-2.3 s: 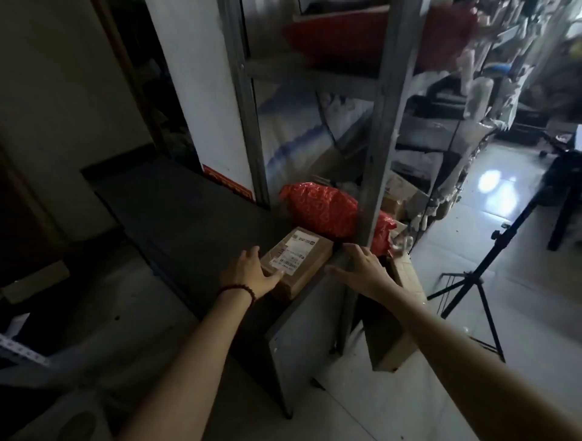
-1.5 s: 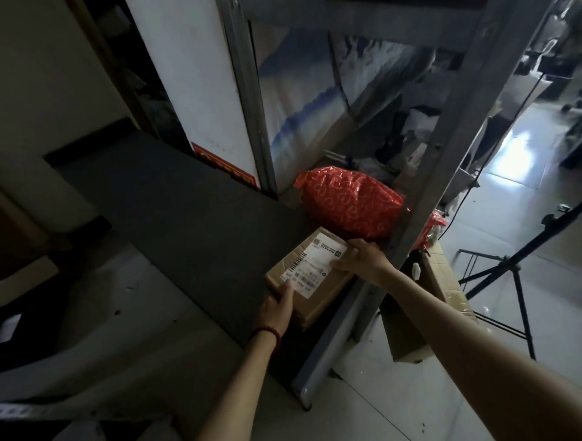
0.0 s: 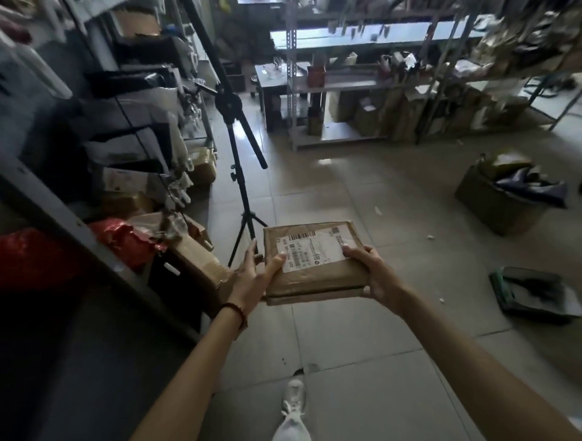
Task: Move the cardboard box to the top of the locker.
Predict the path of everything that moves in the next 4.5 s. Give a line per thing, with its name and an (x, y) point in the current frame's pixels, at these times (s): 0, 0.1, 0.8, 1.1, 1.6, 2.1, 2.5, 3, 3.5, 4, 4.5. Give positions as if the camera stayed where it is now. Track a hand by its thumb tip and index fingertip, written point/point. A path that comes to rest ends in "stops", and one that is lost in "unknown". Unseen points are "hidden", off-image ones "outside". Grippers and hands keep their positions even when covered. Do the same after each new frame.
taped cardboard box with shipping label: (315, 261) (314, 244) (349, 166) (366, 135) (341, 106) (314, 71) (290, 50) (251, 38) (233, 32) (226, 24) (231, 23)
left hand: (282, 252)/(255, 236) (288, 231)/(260, 216) (328, 154)/(312, 150) (348, 124)/(335, 124) (327, 99)/(316, 97) (303, 64)/(293, 63) (282, 41)/(275, 39) (242, 33)/(237, 30) (225, 24)/(219, 28) (216, 19)/(213, 20) (224, 18)/(223, 20)
right hand: (341, 250)/(345, 248) (336, 233)/(342, 234) (368, 159)/(372, 166) (385, 124)/(385, 135) (354, 97)/(354, 104) (323, 65)/(324, 71) (298, 47)/(298, 53) (258, 31)/(261, 41) (240, 25)/(243, 35) (231, 16)/(234, 25) (237, 20)/(240, 23)

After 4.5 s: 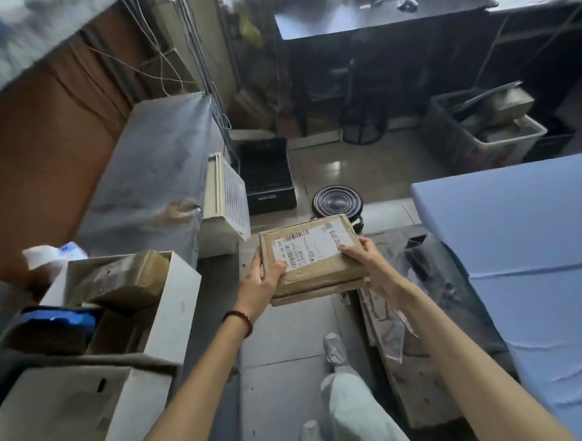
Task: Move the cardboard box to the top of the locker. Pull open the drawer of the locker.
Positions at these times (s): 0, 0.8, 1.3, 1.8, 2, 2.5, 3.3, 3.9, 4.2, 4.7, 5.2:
taped cardboard box with shipping label: (311, 258) (259, 150) (206, 140) (177, 144) (176, 149) (181, 160) stops
left hand: (282, 257)/(274, 243) (253, 139)/(225, 155) (209, 133)/(175, 135) (190, 134)/(161, 145) (189, 137)/(167, 146) (194, 153)/(174, 160) (217, 162)/(210, 167) (238, 154)/(232, 160) (240, 183)/(236, 188) (255, 226)/(252, 231) (262, 237)/(259, 243)
right hand: (339, 247)/(346, 239) (272, 130)/(275, 132) (214, 124)/(215, 118) (192, 126)/(184, 125) (191, 128)/(179, 126) (192, 134)/(178, 134) (219, 135)/(216, 136) (237, 140)/(229, 144) (238, 168)/(234, 171) (257, 204)/(255, 204) (257, 211)/(255, 212)

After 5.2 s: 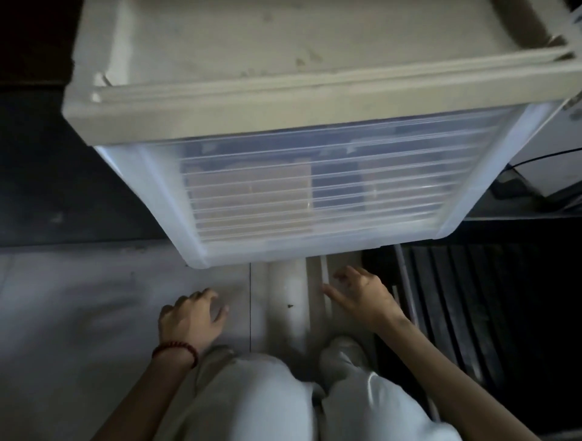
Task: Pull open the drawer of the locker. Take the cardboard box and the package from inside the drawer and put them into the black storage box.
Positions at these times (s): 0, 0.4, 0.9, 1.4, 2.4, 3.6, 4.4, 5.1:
translucent ribbed locker door: (323, 186) (323, 186) (323, 186) (321, 197) (330, 247) (326, 194) (335, 130) (310, 136)
left hand: (226, 300)/(217, 291) (210, 298)/(188, 283) (225, 276)/(175, 250) (214, 273)/(146, 242) (124, 330)/(25, 250) (145, 253)/(123, 209) (180, 141)/(120, 105) (210, 270)/(184, 216)
right hand: (320, 287)/(333, 276) (364, 284)/(388, 274) (408, 253)/(466, 229) (434, 247)/(460, 246) (537, 324)/(581, 287) (493, 254)/(564, 208) (459, 161)/(502, 136) (350, 264)/(394, 198)

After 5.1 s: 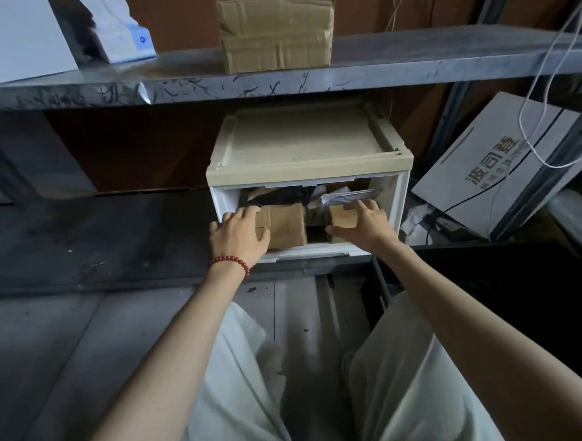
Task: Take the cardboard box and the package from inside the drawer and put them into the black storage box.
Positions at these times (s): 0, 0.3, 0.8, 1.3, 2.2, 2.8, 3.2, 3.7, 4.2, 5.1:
small cardboard box with blue logo: (277, 226) (277, 226) (277, 226) (276, 221) (280, 230) (294, 245) (305, 249) (310, 239) (311, 243) (312, 252)
left hand: (268, 226)/(258, 207) (264, 240)/(247, 219) (267, 234)/(240, 211) (272, 228)/(238, 210) (282, 251)/(240, 219) (277, 250)/(261, 238) (281, 267)/(262, 234) (296, 244)/(278, 236) (289, 241)/(279, 236) (298, 234)/(287, 231)
right hand: (327, 227)/(346, 204) (317, 237)/(336, 218) (290, 234)/(314, 212) (286, 225)/(307, 211) (291, 244)/(316, 223) (324, 247)/(335, 250) (335, 269)/(349, 239) (335, 260)/(344, 262) (332, 281)/(347, 248) (343, 264)/(334, 280)

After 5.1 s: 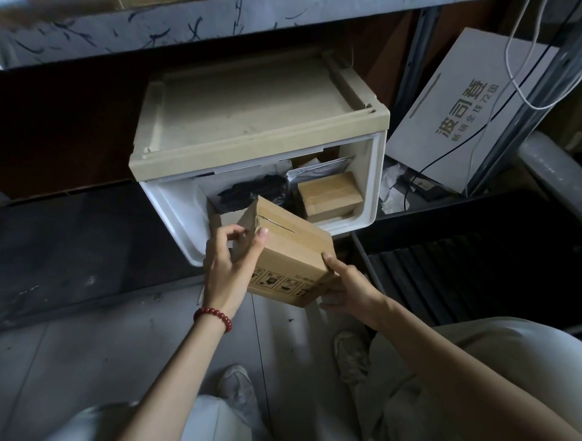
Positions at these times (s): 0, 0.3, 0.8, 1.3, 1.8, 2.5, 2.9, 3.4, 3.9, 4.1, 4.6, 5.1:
small cardboard box with blue logo: (284, 253) (288, 252) (382, 247) (455, 254) (409, 258) (388, 269) (381, 265) stops
left hand: (262, 235)/(248, 228) (274, 251)/(235, 238) (374, 296)/(382, 207) (460, 288)/(444, 241) (411, 266)/(403, 246) (381, 261)/(368, 243) (345, 263)/(335, 241) (280, 249)/(267, 225) (248, 231)/(226, 217) (234, 214)/(207, 207) (231, 207)/(212, 206) (231, 204)/(214, 205)
right hand: (323, 254)/(314, 272) (333, 257)/(330, 254) (447, 187)/(429, 228) (464, 251)/(460, 254) (411, 273)/(426, 253) (399, 278)/(397, 264) (393, 273)/(401, 256) (348, 240)/(361, 218) (270, 216)/(291, 197) (260, 218)/(289, 200) (254, 212)/(278, 201) (254, 209)/(271, 197)

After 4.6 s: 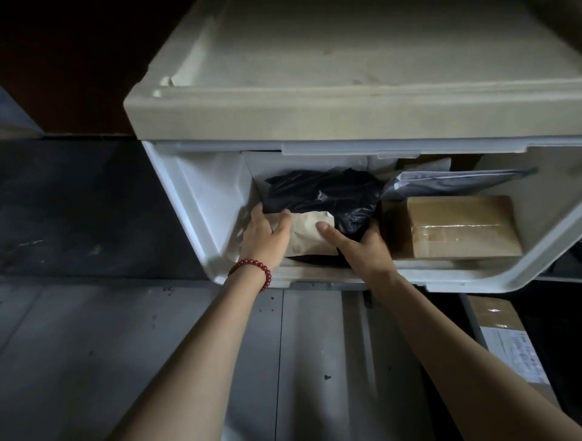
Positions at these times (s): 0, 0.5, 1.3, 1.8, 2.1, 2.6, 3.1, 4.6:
black plastic package with pale label: (320, 215) (319, 214) (333, 249) (379, 308) (396, 284) (400, 279) (421, 291) (389, 257)
left hand: (286, 207)/(258, 198) (288, 203)/(261, 197) (312, 234)/(290, 224) (342, 290)/(307, 270) (375, 285)/(326, 256) (375, 274)/(339, 250) (364, 307)/(300, 216) (348, 252)/(323, 242)
right hand: (320, 224)/(355, 212) (322, 221)/(348, 204) (351, 255)/(349, 229) (448, 325)/(424, 266) (455, 284)/(443, 249) (456, 289)/(438, 254) (462, 289)/(459, 258) (530, 244)/(443, 264)

